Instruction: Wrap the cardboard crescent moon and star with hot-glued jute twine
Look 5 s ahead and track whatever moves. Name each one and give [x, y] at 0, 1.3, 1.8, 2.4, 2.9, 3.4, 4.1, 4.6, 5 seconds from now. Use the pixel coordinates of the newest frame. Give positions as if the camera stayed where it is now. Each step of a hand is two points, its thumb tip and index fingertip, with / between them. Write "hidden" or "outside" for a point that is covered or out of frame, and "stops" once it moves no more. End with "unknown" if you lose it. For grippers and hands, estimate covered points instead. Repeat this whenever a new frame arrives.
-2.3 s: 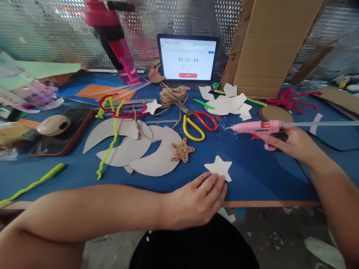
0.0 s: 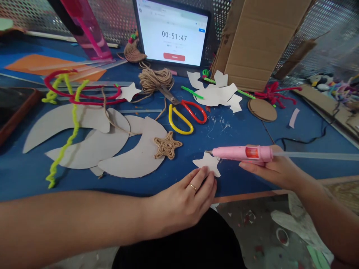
pink hot glue gun: [247, 153] [250, 160] [248, 160] [248, 156] [249, 157] [250, 151] stops
right hand: [240, 164]/[235, 160] [242, 170]/[257, 174] [241, 169]/[255, 173] [241, 167]/[254, 170] [241, 169]/[254, 170] [242, 161]/[248, 164] [242, 162]/[251, 166] [241, 162]/[253, 164] [243, 162]/[253, 163]

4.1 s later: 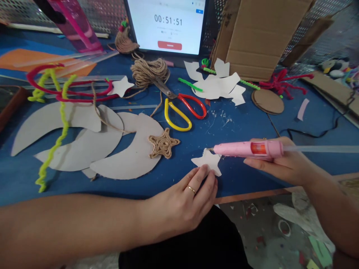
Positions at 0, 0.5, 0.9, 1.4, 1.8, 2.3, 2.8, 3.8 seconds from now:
pink hot glue gun: [252, 149] [251, 148] [253, 150] [250, 148] [253, 148] [260, 151] [255, 150] [261, 152]
right hand: [245, 161]/[256, 164] [245, 160]/[258, 163] [247, 161]/[258, 162] [243, 159]/[258, 161] [245, 159]/[259, 161] [250, 162]/[267, 165] [248, 162]/[261, 164] [253, 163]/[271, 166]

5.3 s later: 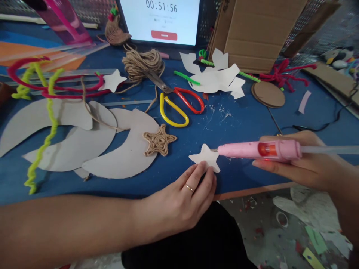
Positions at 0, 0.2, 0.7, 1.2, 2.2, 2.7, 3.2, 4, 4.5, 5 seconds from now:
pink hot glue gun: [262, 149] [260, 150] [259, 144] [279, 127] [267, 116] stops
jute twine bundle with loose strand: [143, 64] [143, 64] [143, 64] [143, 64] hidden hidden [100, 10] [109, 40] [121, 46] [120, 51]
right hand: [254, 163]/[272, 162] [253, 162]/[269, 162] [254, 160]/[246, 158] [270, 150]/[266, 149] [300, 137]/[300, 130] [287, 169]/[280, 170] [260, 173]/[255, 173] [216, 145]/[206, 146] [214, 137]/[209, 138] [220, 150]/[221, 152]

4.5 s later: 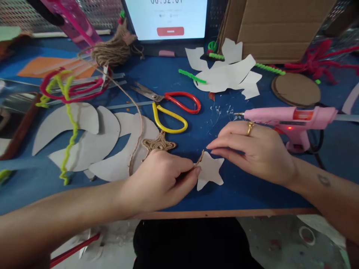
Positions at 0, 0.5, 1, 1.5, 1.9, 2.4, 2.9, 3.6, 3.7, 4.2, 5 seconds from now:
jute twine bundle with loose strand: [111, 52] [114, 56] [113, 55] [113, 55] [118, 55] [121, 56] [114, 56] stops
left hand: [196, 169]/[177, 185] [199, 167]/[184, 182] [198, 167]/[185, 183] [202, 168]/[191, 175] [200, 162]/[196, 168] [200, 159]/[195, 167] [196, 160]/[196, 167] [199, 160]/[196, 167] [201, 160]/[197, 167] [202, 162]/[196, 167] [199, 166]/[198, 168]
right hand: [214, 149]/[208, 148] [220, 164]/[222, 165] [220, 178]/[217, 175] [221, 185]/[219, 184] [220, 183]/[214, 183] [218, 175]/[215, 175] [214, 149]/[213, 156] [216, 157]/[212, 158] [217, 162]/[211, 161] [214, 171]/[212, 168] [213, 170]/[210, 165]

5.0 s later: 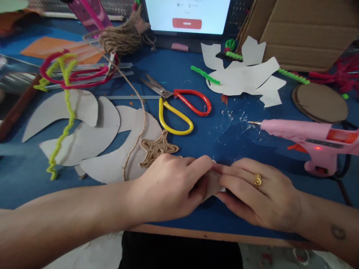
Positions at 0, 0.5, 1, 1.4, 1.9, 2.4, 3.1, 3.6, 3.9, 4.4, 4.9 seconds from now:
jute twine bundle with loose strand: [121, 40] [121, 41] [121, 39] [120, 35] [121, 31] [119, 32] [116, 30] [109, 30] [111, 30] [114, 32] [106, 31]
left hand: [205, 178]/[203, 181] [204, 178]/[209, 179] [206, 179]/[209, 178] [202, 177]/[205, 180] [202, 182]/[205, 180] [203, 180]/[204, 178] [195, 186]/[192, 184] [191, 182]/[197, 183] [195, 183]/[204, 178] [199, 188]/[205, 177] [206, 195]/[206, 179]
right hand: [221, 187]/[218, 180] [223, 189]/[220, 183] [222, 190]/[222, 184] [234, 181]/[234, 182] [230, 181]/[231, 180] [228, 185]/[228, 185] [225, 185]/[221, 181] [228, 185]/[224, 187] [230, 185]/[225, 189] [228, 186]/[221, 184] [246, 175]/[250, 179]

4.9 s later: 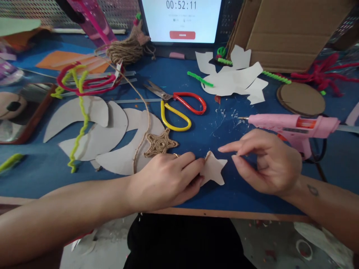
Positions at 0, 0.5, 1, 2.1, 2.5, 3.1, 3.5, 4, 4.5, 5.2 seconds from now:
jute twine bundle with loose strand: [123, 52] [113, 39] [101, 33] [99, 34] [94, 36] [105, 46] [106, 46] [107, 48] stops
left hand: [203, 176]/[203, 166] [208, 192]/[203, 175] [208, 192]/[203, 175] [199, 193]/[208, 187] [196, 194]/[206, 186] [197, 192]/[205, 187] [197, 194]/[205, 188] [196, 192]/[207, 187] stops
right hand: [234, 157]/[235, 159] [234, 155]/[238, 160] [228, 159]/[234, 164] [184, 117]/[186, 107] [216, 151]/[218, 154] [224, 178]/[220, 167] [225, 178]/[217, 166] [224, 177]/[213, 164] [223, 177]/[213, 160] [221, 174]/[214, 163]

